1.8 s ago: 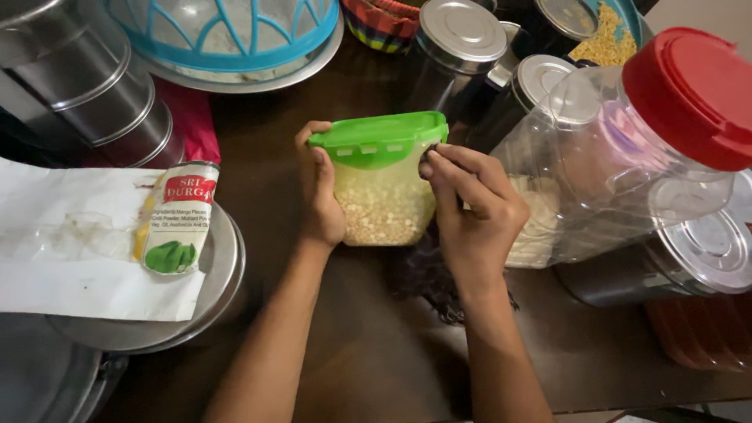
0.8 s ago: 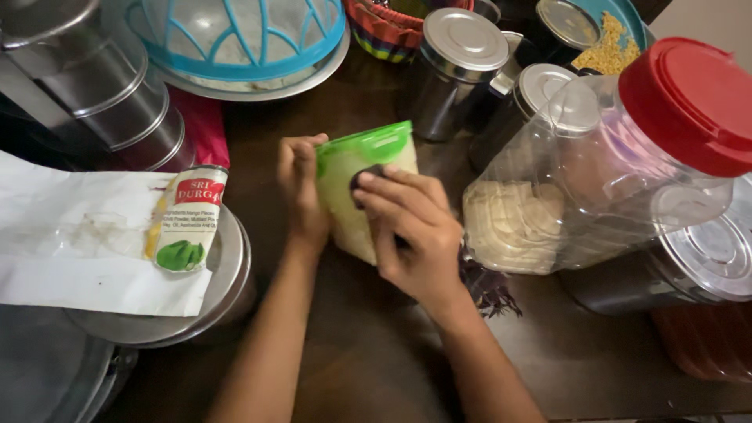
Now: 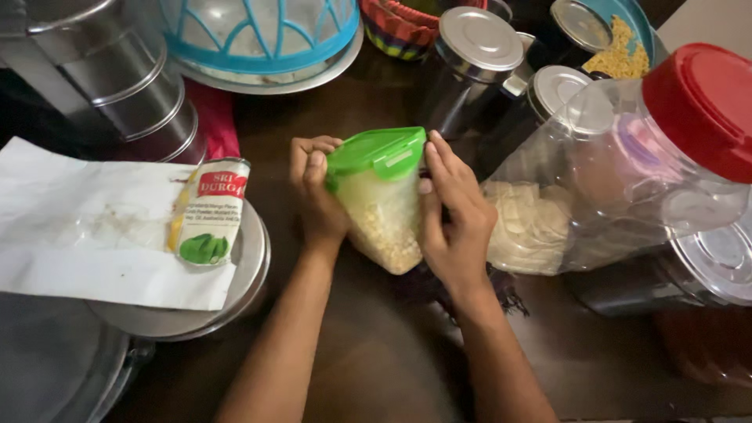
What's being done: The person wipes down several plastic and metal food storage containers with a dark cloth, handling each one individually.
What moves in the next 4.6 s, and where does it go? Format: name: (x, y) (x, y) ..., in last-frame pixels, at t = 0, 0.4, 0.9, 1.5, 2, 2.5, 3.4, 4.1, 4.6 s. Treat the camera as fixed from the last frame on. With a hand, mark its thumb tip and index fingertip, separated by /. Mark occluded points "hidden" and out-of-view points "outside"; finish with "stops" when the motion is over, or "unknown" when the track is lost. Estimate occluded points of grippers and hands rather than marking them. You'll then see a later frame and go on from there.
clear plastic container of lentils with green lid: (380, 197) (363, 185) (364, 185) (380, 194) (370, 184) (367, 186) (389, 202) (393, 194) (381, 191)
dark checked cloth with fringe: (437, 288) (481, 277) (479, 279) (450, 287) (494, 272) (464, 267) (433, 276) (442, 281) (497, 281)
left hand: (316, 159)/(329, 154) (301, 156)/(320, 157) (313, 156)/(331, 156) (315, 156)/(334, 158) (317, 149)/(338, 161) (312, 157)/(327, 167) (325, 152)/(330, 153) (380, 169)/(359, 144) (346, 174)/(350, 144)
right hand: (425, 176)/(427, 145) (396, 202)/(383, 172) (380, 219)/(365, 189) (433, 181)/(440, 133) (370, 226)/(401, 151) (352, 232)/(356, 176) (450, 178)/(428, 153) (440, 178)/(447, 168) (424, 185)/(437, 153)

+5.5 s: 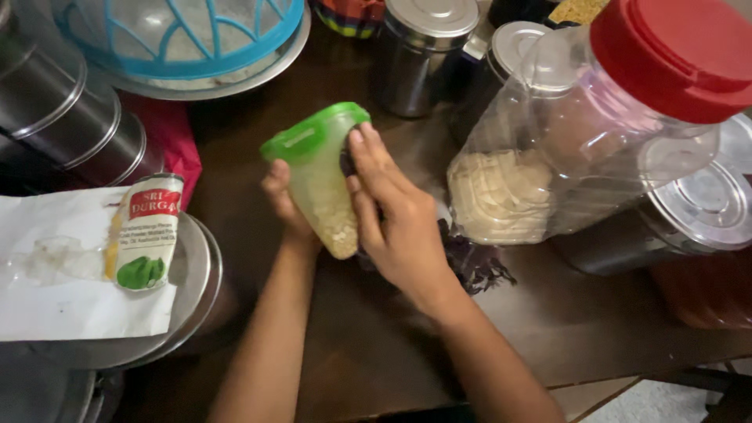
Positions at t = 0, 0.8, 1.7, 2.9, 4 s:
clear plastic container of lentils with green lid: (324, 176) (325, 174) (317, 179) (320, 194) (366, 191)
dark checked cloth with fringe: (461, 253) (465, 254) (456, 258) (450, 264) (409, 279)
left hand: (274, 161)/(315, 135) (273, 156)/(314, 133) (272, 162)/(295, 131) (260, 176)/(289, 135) (364, 203)/(326, 140)
right hand: (358, 180)/(356, 133) (358, 186)/(359, 138) (348, 187)/(345, 133) (363, 188)/(370, 141) (409, 179)/(398, 150)

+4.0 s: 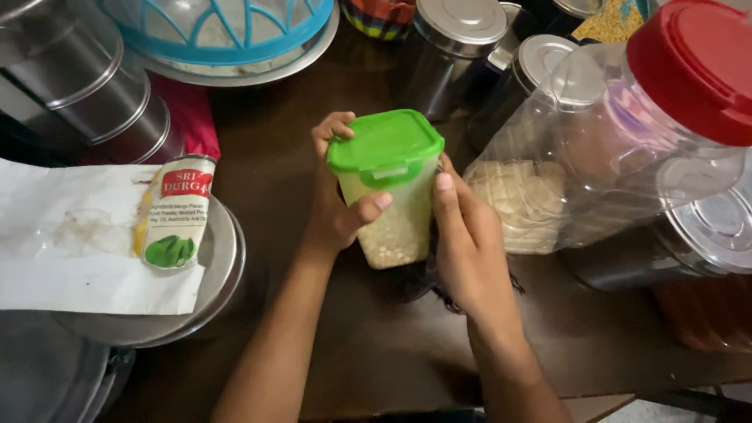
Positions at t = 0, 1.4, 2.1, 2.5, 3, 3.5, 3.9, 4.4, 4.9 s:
clear plastic container of lentils with green lid: (389, 188) (337, 176) (351, 184) (347, 183) (364, 192) (363, 194) (372, 189) (363, 177) (357, 173)
dark checked cloth with fringe: (430, 277) (465, 262) (430, 270) (464, 262) (425, 278) (472, 268) (475, 273) (471, 266) (465, 253)
left hand: (387, 200)/(353, 135) (306, 158)/(338, 127) (323, 171)/(324, 128) (312, 168)/(317, 126) (326, 182)/(332, 132) (328, 169)/(331, 117) (345, 158)/(322, 120) (320, 134)/(321, 106) (340, 140)/(311, 118)
right hand: (439, 178)/(425, 150) (374, 212)/(364, 146) (383, 196)/(376, 142) (386, 188)/(385, 134) (419, 164)/(421, 132) (411, 176)/(429, 138) (424, 172)/(420, 161) (399, 192)/(392, 146) (355, 222)/(346, 167)

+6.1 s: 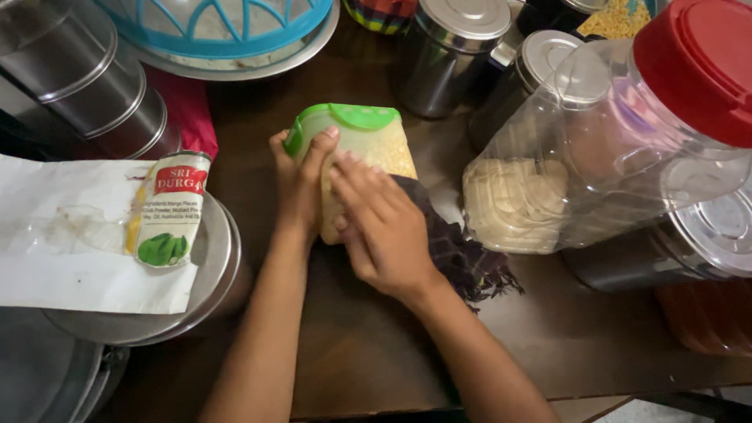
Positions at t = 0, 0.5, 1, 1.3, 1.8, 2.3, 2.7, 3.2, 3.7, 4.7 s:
clear plastic container of lentils with green lid: (351, 167) (366, 159) (394, 142) (392, 144) (390, 136) (365, 136) (364, 153) (353, 152) (358, 148) (399, 141)
dark checked cloth with fringe: (450, 247) (423, 251) (456, 243) (456, 243) (456, 243) (420, 256) (430, 205) (433, 222) (431, 223) (420, 229)
left hand: (327, 133)/(304, 128) (358, 168)/(308, 120) (386, 205)/(348, 129) (393, 187)/(336, 120) (393, 183)/(335, 108) (345, 138)/(291, 88) (339, 137)/(299, 85) (333, 134)/(303, 97) (324, 130)/(299, 96) (382, 159)/(354, 113)
right hand: (344, 218)/(337, 168) (438, 153)/(434, 145) (419, 255)/(417, 245) (438, 224)/(436, 211) (470, 198)/(467, 181) (423, 222)/(434, 214) (484, 166)/(473, 147) (353, 199)/(387, 136) (350, 206)/(341, 191) (458, 143)/(461, 112)

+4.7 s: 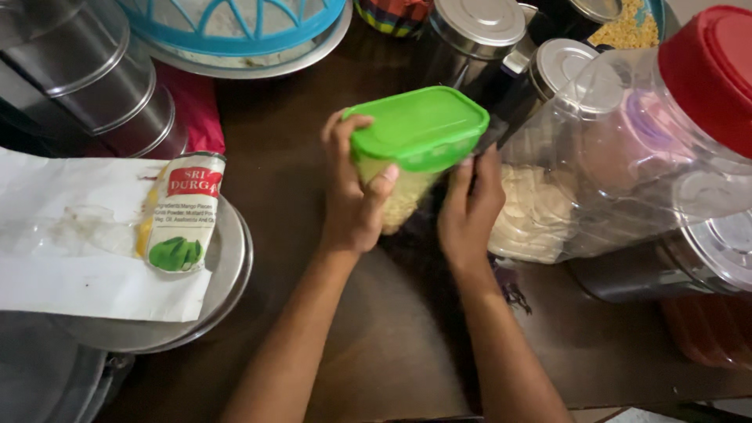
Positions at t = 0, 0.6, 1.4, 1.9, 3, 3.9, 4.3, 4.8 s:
clear plastic container of lentils with green lid: (410, 153) (354, 156) (376, 158) (377, 160) (384, 173) (381, 157) (375, 160) (357, 165)
dark checked cloth with fringe: (429, 241) (397, 223) (416, 233) (410, 228) (422, 241) (424, 227) (420, 229) (414, 223)
left hand: (393, 170)/(365, 123) (275, 139)/(301, 120) (330, 152)/(335, 122) (331, 153)/(336, 122) (324, 146)/(342, 122) (362, 143)/(327, 129) (356, 132)/(332, 130) (305, 120)/(312, 126)
right hand: (468, 156)/(471, 124) (393, 197)/(410, 156) (419, 184)/(461, 138) (427, 182)/(462, 132) (455, 181)/(453, 141) (477, 171)/(478, 136) (456, 165)/(443, 144) (437, 186)/(448, 140)

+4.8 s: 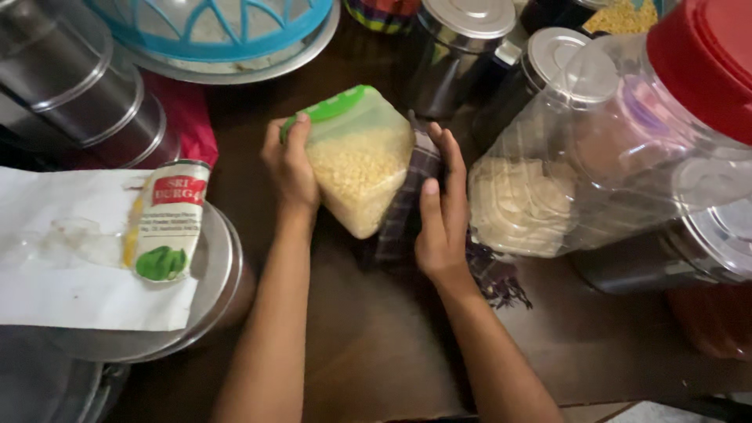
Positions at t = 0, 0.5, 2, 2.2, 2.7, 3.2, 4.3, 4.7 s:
clear plastic container of lentils with green lid: (354, 159) (358, 157) (356, 164) (352, 162) (361, 159) (359, 175) (360, 161) (364, 152)
dark checked cloth with fringe: (409, 217) (442, 239) (458, 244) (448, 238) (431, 230) (457, 255) (444, 242) (406, 230)
left hand: (299, 115)/(307, 121) (299, 114)/(316, 126) (294, 119)/(315, 136) (293, 122)/(313, 139) (290, 127)/(306, 139) (309, 135)/(311, 150) (353, 144)/(315, 117) (357, 147)/(319, 105)
right hand: (433, 178)/(444, 131) (390, 193)/(455, 150) (398, 194)/(443, 145) (370, 208)/(421, 154) (326, 237)/(341, 183) (417, 178)/(402, 167) (404, 181)/(410, 144) (422, 164)/(418, 139)

